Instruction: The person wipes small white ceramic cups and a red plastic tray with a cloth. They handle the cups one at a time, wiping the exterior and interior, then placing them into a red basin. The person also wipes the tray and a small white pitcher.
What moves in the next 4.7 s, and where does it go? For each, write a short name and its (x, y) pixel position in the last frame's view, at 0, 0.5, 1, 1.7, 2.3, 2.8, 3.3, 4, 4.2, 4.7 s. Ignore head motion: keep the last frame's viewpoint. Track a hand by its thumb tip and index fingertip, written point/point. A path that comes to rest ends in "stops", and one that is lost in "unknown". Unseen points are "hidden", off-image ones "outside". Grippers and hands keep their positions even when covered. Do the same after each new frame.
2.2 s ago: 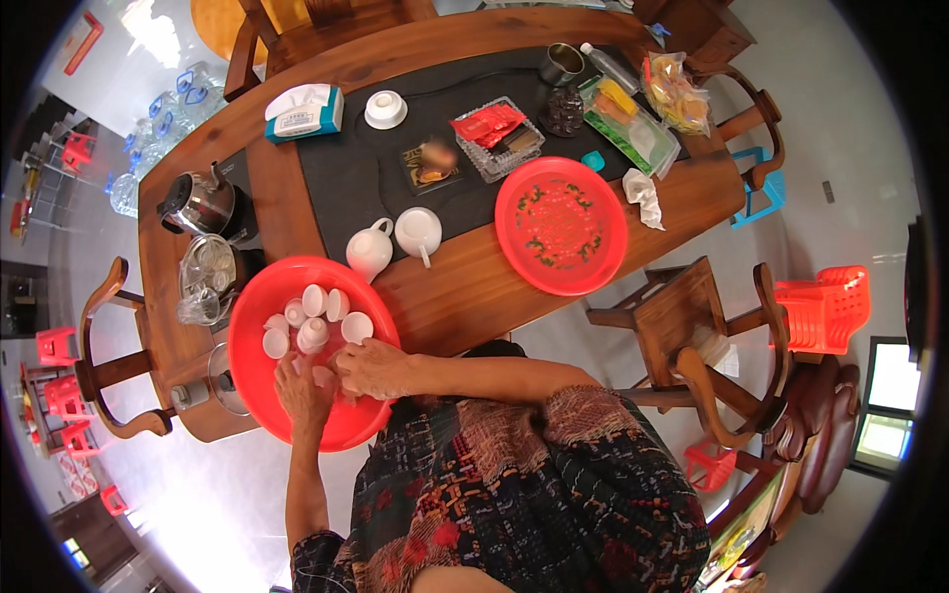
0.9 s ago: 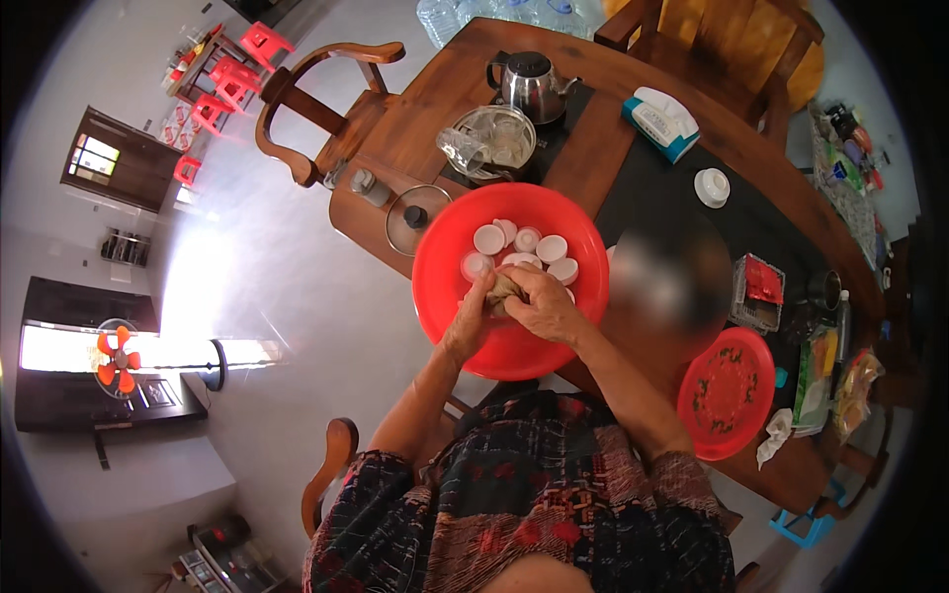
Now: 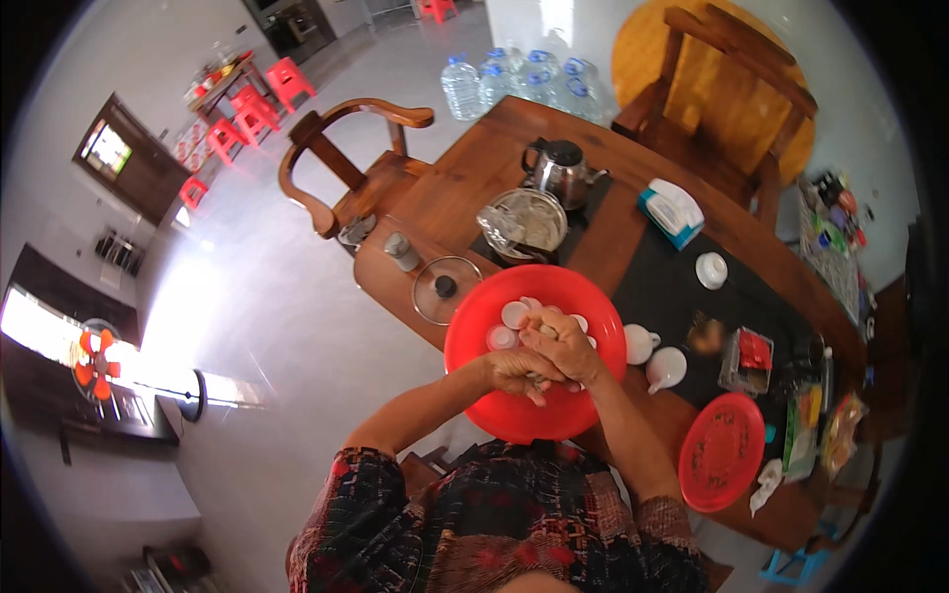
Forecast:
beige wiping cloth: (540, 356) (536, 351) (546, 340) (528, 331) (705, 412) (698, 419) (746, 433) (707, 412) (685, 463) (713, 433)
left hand: (558, 374)/(563, 373) (564, 370)/(560, 361) (558, 357)/(552, 347) (510, 314)/(531, 307) (687, 419)/(684, 403) (681, 419)/(665, 420) (680, 412)/(666, 416) (683, 409)/(671, 414) (680, 406)/(667, 411) (679, 417)/(667, 413)
right hand: (525, 337)/(522, 327) (527, 303)/(536, 321) (557, 295)/(550, 316) (536, 337)/(548, 313) (710, 418)/(724, 402) (686, 442)/(690, 431) (733, 436)/(740, 429) (690, 429)/(699, 409) (668, 475)/(667, 462) (717, 439)/(724, 424)

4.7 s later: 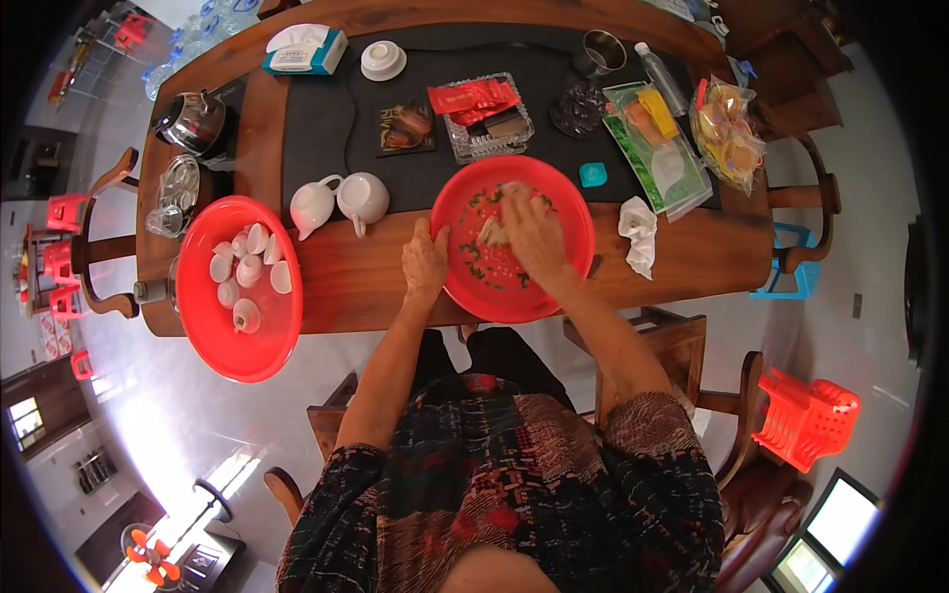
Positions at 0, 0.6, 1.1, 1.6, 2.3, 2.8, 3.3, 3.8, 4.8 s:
beige wiping cloth: (506, 216) (472, 263) (531, 274) (488, 303) (461, 205) (440, 189) (519, 154) (388, 255) (420, 269)
red patterned plastic tray: (512, 237) (510, 237) (511, 240) (509, 244) (510, 241) (502, 243) (466, 233) (434, 190) (463, 201)
left hand: (447, 226)/(433, 231) (445, 225)/(432, 234) (446, 224)/(433, 233) (444, 223)/(430, 230) (444, 222)/(430, 232) (442, 251)/(435, 227) (408, 254)/(386, 226) (351, 237)/(341, 215) (385, 233)/(371, 209)
right hand: (518, 220)/(513, 198) (465, 275)/(460, 253) (543, 279)/(544, 265) (496, 301)/(492, 301) (464, 222)/(469, 212) (449, 205)/(443, 188) (520, 169)/(519, 151) (411, 262)/(386, 257) (446, 273)/(432, 255)

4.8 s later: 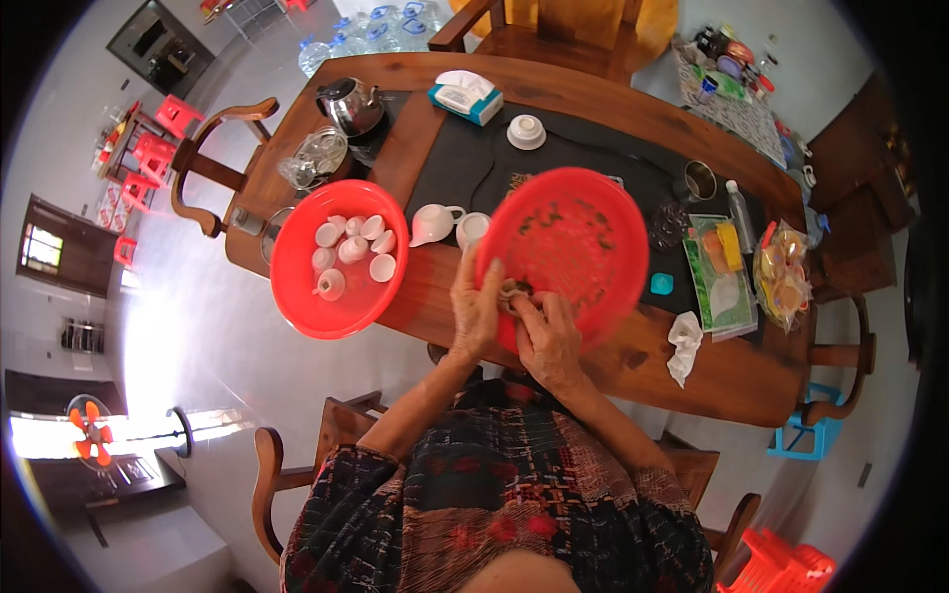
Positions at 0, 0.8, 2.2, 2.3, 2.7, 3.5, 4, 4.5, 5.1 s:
beige wiping cloth: (515, 295) (570, 304) (587, 319) stops
red patterned plastic tray: (562, 259) (541, 272) (546, 304) stops
small white spouted pitcher: (432, 224) (432, 224) (432, 224) (432, 224) (445, 225) (298, 230) (294, 274) stops
white ceramic mug with handle: (472, 230) (472, 230) (472, 230) (472, 230) (472, 230) (463, 189) (406, 165) (435, 168) (433, 160)
left hand: (496, 261)/(491, 239) (487, 273)/(483, 253) (473, 262)/(460, 231) (451, 242)/(446, 206) (443, 253)/(456, 211) (312, 235)/(297, 217) (306, 278)/(288, 261) (315, 280)/(292, 260) (300, 272)/(299, 257)
right hand: (526, 312)/(523, 293) (571, 324)/(569, 313) (591, 318)/(589, 313) (582, 317)/(589, 306) (487, 264)/(487, 215) (455, 198)/(483, 168) (406, 166)/(419, 149) (429, 180)/(444, 146) (428, 172)/(438, 139)

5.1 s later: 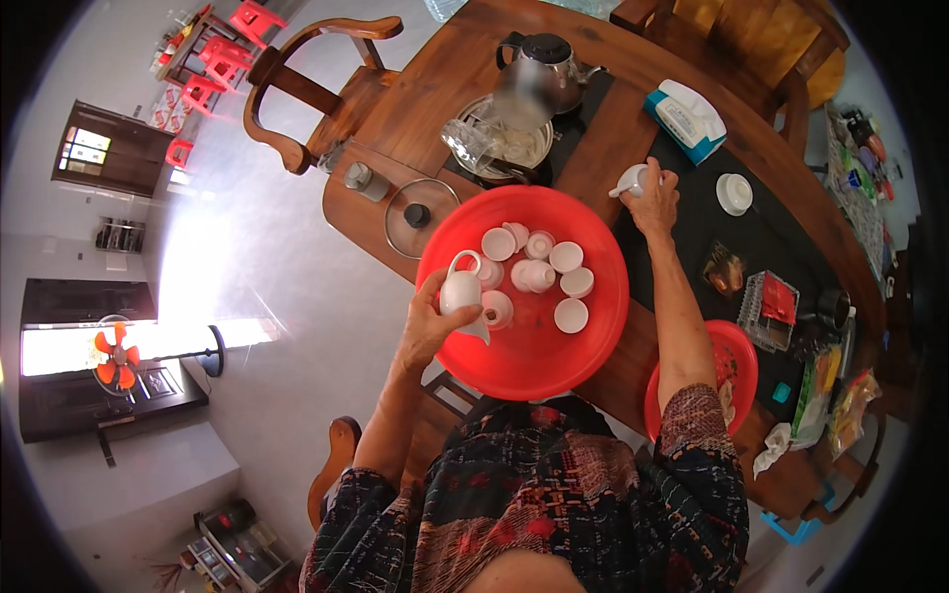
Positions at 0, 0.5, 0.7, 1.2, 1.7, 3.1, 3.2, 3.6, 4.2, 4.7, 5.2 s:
small white spouted pitcher: (461, 295) (526, 318) (558, 311) (650, 250) (649, 250) (653, 257) stops
white ceramic tea strainer: (495, 310) (495, 310) (495, 310) (495, 310) (498, 306) (513, 274) (514, 280) (534, 295) (529, 301) (513, 272) (530, 296)
left hand: (475, 306)/(464, 272) (514, 293)/(539, 289) (543, 273)/(578, 294) (488, 308)/(475, 283) (503, 324)/(496, 287) (518, 282)/(523, 274) (512, 281)/(515, 269) (514, 318)/(508, 292) (511, 299)/(511, 282) (516, 271)/(521, 298) (507, 291)/(510, 273)
right hand: (625, 193)/(649, 161) (556, 308)/(546, 271) (591, 320)/(586, 286) (667, 254)/(664, 253) (667, 252)/(675, 246) (530, 274)/(528, 272) (524, 278)/(516, 276) (546, 289)/(548, 285) (527, 301)/(521, 299) (525, 271)/(530, 257) (544, 299)/(548, 292)

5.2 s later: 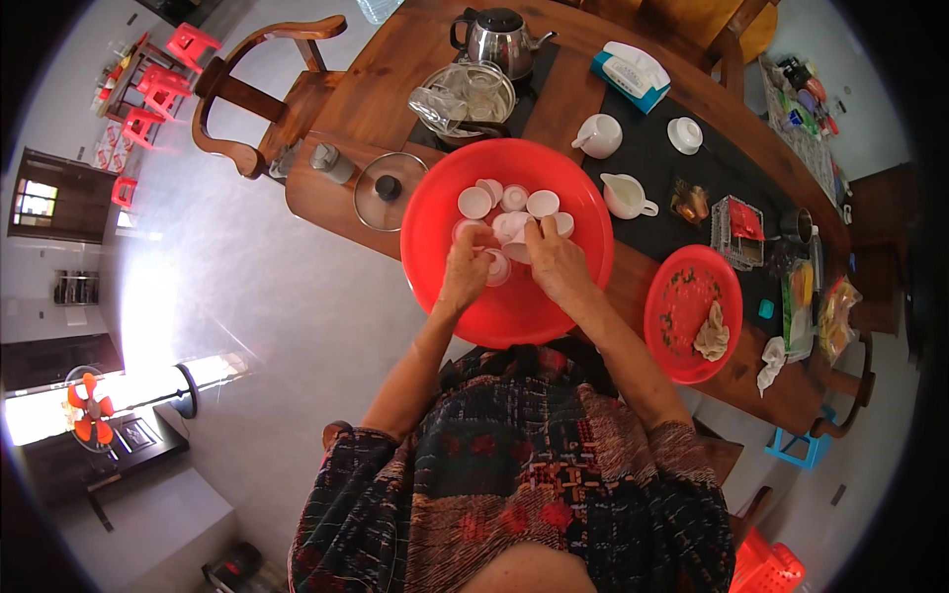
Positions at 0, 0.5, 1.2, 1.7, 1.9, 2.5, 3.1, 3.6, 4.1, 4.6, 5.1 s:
white ceramic tea strainer: (517, 245) (507, 281) (484, 239) (495, 269) (486, 276) (492, 295) stops
small white teacup: (565, 257) (565, 257) (565, 257) (529, 285) (537, 270) (537, 254) (513, 244) (515, 249) (509, 237) (500, 241) (494, 251)
left hand: (491, 248)/(491, 231) (488, 249)/(491, 240) (493, 266)/(494, 220) (499, 282)/(498, 255) (480, 275)/(483, 258) (487, 285)/(489, 267) (490, 220)/(526, 226) (488, 228)/(520, 232) (512, 220)/(532, 226) (483, 212)/(505, 232) (483, 222)/(498, 234)
right hand: (530, 248)/(533, 241) (511, 280)/(504, 280) (508, 264)/(500, 267) (536, 295)/(535, 293) (540, 284)/(539, 283) (547, 278)/(545, 273) (525, 278)/(511, 254) (521, 282)/(506, 260) (512, 254)/(516, 219) (513, 271)/(516, 241) (539, 271)/(537, 271)

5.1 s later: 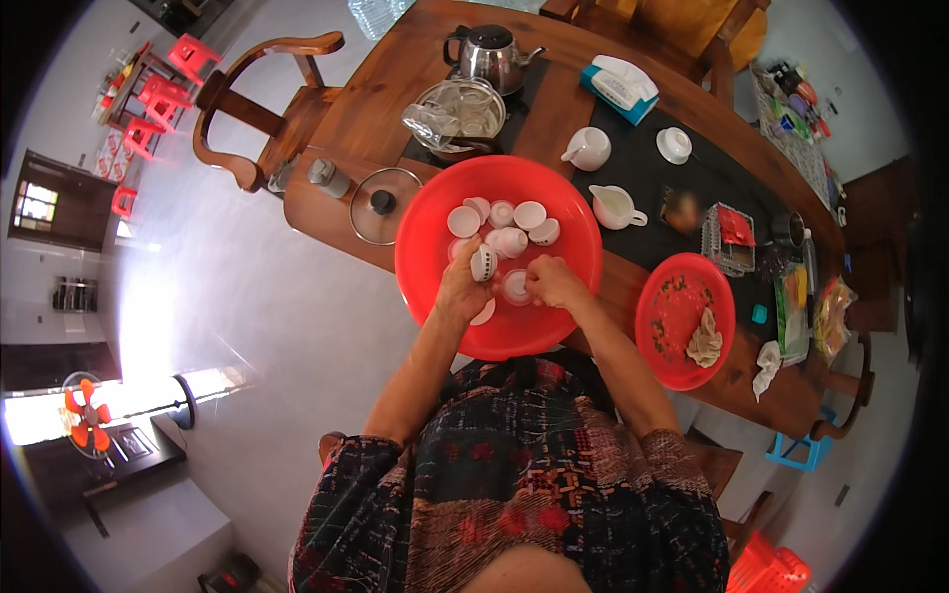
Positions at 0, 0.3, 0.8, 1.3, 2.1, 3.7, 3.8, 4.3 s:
beige wiping cloth: (704, 341) (704, 341) (704, 341) (704, 341) (713, 334) (506, 281) (530, 278) (507, 295)
white ceramic tea strainer: (482, 310) (482, 310) (482, 310) (482, 310) (473, 306) (503, 248) stops
small white teacup: (483, 262) (494, 266) (501, 276) (673, 303) (695, 321) stops
left hand: (473, 234)/(488, 246) (492, 251)/(507, 256) (509, 265)/(517, 268) (478, 291)/(464, 268) (455, 296)/(449, 284) (504, 250)/(520, 242) stops
right hand: (529, 282)/(527, 282) (493, 275)/(488, 251) (501, 289)/(494, 262) (654, 316)/(667, 314) (687, 345)/(707, 311) (526, 278)/(522, 264) (546, 280)/(542, 270) (517, 304)/(516, 296)

